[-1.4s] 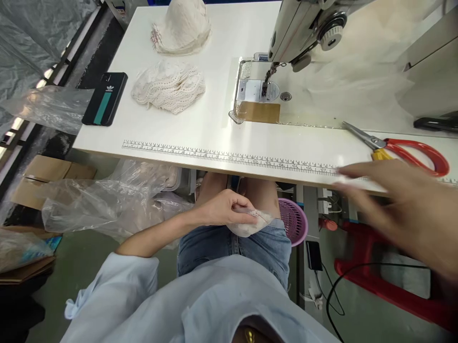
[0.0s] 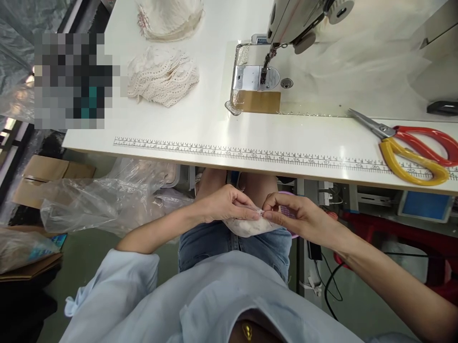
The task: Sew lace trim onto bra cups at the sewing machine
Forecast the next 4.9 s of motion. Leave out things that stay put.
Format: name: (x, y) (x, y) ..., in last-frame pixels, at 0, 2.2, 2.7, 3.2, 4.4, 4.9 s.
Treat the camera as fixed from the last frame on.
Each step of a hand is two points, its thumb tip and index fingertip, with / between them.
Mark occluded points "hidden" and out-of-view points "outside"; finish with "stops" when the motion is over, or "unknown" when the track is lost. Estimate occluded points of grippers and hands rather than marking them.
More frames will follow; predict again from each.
red and yellow handled scissors: (402, 146) (324, 232) (343, 167) (358, 115) stops
pale pink lace bra cup: (250, 225) (257, 228) (235, 206) (207, 160) (170, 2) (167, 4)
left hand: (263, 219)/(262, 217) (266, 225)/(266, 219) (239, 207)/(241, 197) (190, 185)/(202, 157) (150, 9)/outside (165, 58)/(172, 66)
right hand: (263, 213)/(266, 220) (316, 238)/(315, 222) unknown

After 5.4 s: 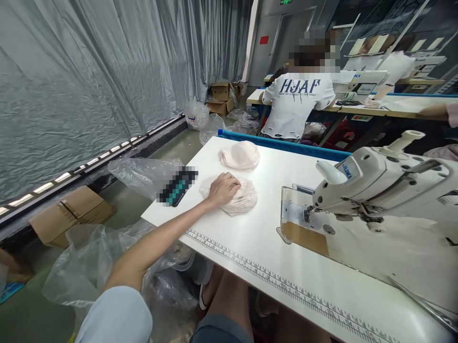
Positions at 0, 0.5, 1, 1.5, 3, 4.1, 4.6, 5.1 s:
pale lace piece: hidden hidden (217, 177) (204, 169) (284, 247) (293, 251) (288, 243) (288, 243)
pale lace piece: hidden hidden hidden (231, 183) (340, 275) (369, 293) (414, 301) (414, 301)
left hand: (239, 184)/(240, 187) (237, 182)/(239, 186) (215, 158)/(216, 160) unknown

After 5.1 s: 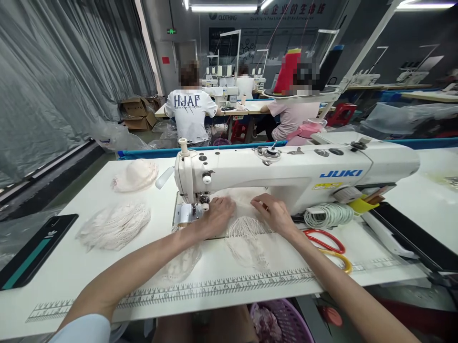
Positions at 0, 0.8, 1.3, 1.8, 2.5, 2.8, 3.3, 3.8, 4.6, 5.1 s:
sheer mesh cup lining: (243, 203) (254, 205) (272, 232) (263, 272) outside outside outside outside (189, 334) outside
sheer mesh cup lining: hidden hidden (283, 232) (276, 256) outside outside outside outside (206, 320) outside
left hand: (233, 213)/(235, 205) (239, 206)/(240, 201) (255, 210)/(261, 221) (265, 261)/(263, 259) (190, 307)/(202, 328) outside outside (153, 313)/(162, 314) (201, 287)/(203, 284) (202, 324)/(220, 315)
right hand: (251, 202)/(249, 203) (270, 200)/(267, 203) (301, 251)/(292, 251) (285, 284)/(295, 249) outside/(364, 342) outside/(221, 325) outside (180, 307)/(192, 314) (194, 273)/(200, 262) (228, 292)/(235, 302)

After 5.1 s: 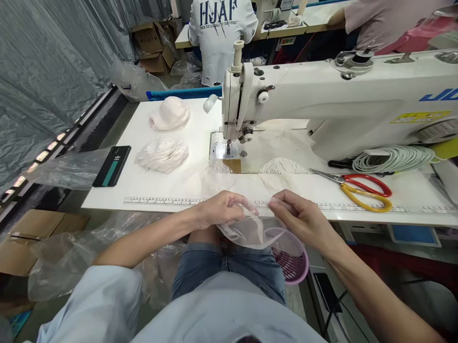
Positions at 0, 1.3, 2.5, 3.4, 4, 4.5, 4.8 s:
pale lace piece: (218, 177) (218, 177) (228, 175) (226, 168) (225, 173) stops
sheer mesh cup lining: (242, 229) (246, 192) (226, 188) (217, 182) (217, 180) (220, 180) (220, 184)
sheer mesh cup lining: (278, 238) (289, 181) (309, 176) stops
left hand: (247, 217)/(260, 216) (263, 179)/(282, 178) (212, 185)/(211, 181) (223, 160)/(219, 156) (224, 156)/(212, 161) (215, 159)/(213, 166) (217, 160)/(218, 162)
right hand: (269, 202)/(273, 211) (355, 185)/(365, 182) (239, 176)/(241, 165) (231, 165)/(232, 159) (238, 163)/(238, 163) (236, 161)/(235, 161) (238, 164)/(231, 163)

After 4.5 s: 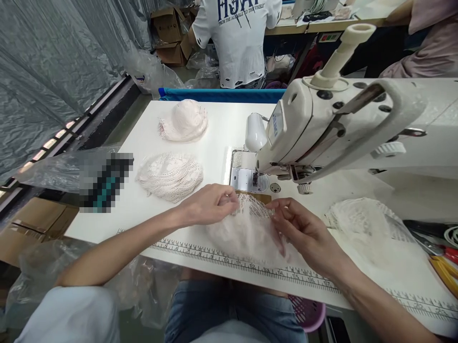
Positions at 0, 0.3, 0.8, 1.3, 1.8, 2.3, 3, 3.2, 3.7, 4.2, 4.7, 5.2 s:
pale lace piece: (249, 221) (247, 217) (250, 215) (252, 214) (250, 199) (257, 195) (256, 197) (255, 196) (253, 198) (252, 192) (245, 171) (244, 168)
sheer mesh cup lining: (245, 238) (242, 236) (243, 235) (245, 234) (247, 212) (253, 215) (251, 217) (251, 215) (250, 215) (251, 207) (251, 187) (253, 181)
left hand: (240, 204)/(235, 209) (240, 197)/(240, 200) (240, 194)/(243, 188) (247, 199)/(243, 197) (251, 182)/(248, 178) (261, 228)/(250, 214) (253, 209)/(250, 210) (248, 211)/(247, 216) (246, 212)/(244, 219) (245, 211)/(252, 214) (247, 189)/(256, 188) (249, 190)/(254, 191)
right hand: (272, 213)/(267, 209) (270, 211)/(259, 205) (273, 207)/(259, 200) (272, 208)/(262, 201) (266, 198)/(258, 187) (261, 229)/(259, 219) (267, 218)/(261, 219) (265, 223)/(258, 222) (264, 226)/(257, 225) (259, 231)/(255, 222) (261, 203)/(261, 185) (266, 206)/(262, 192)

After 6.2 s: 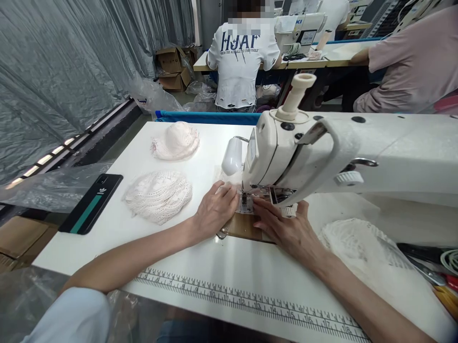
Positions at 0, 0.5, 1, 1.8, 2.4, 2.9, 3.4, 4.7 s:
pale lace piece: (230, 183) (231, 234) (227, 271) outside outside outside outside outside
sheer mesh cup lining: (238, 195) (224, 259) (213, 300) outside outside outside outside hidden
left hand: (234, 198)/(238, 196) (227, 234)/(227, 232) (229, 270)/(213, 267) outside outside outside outside outside
right hand: (257, 218)/(254, 207) (236, 242)/(246, 226) (244, 254)/(240, 258) outside outside outside outside outside

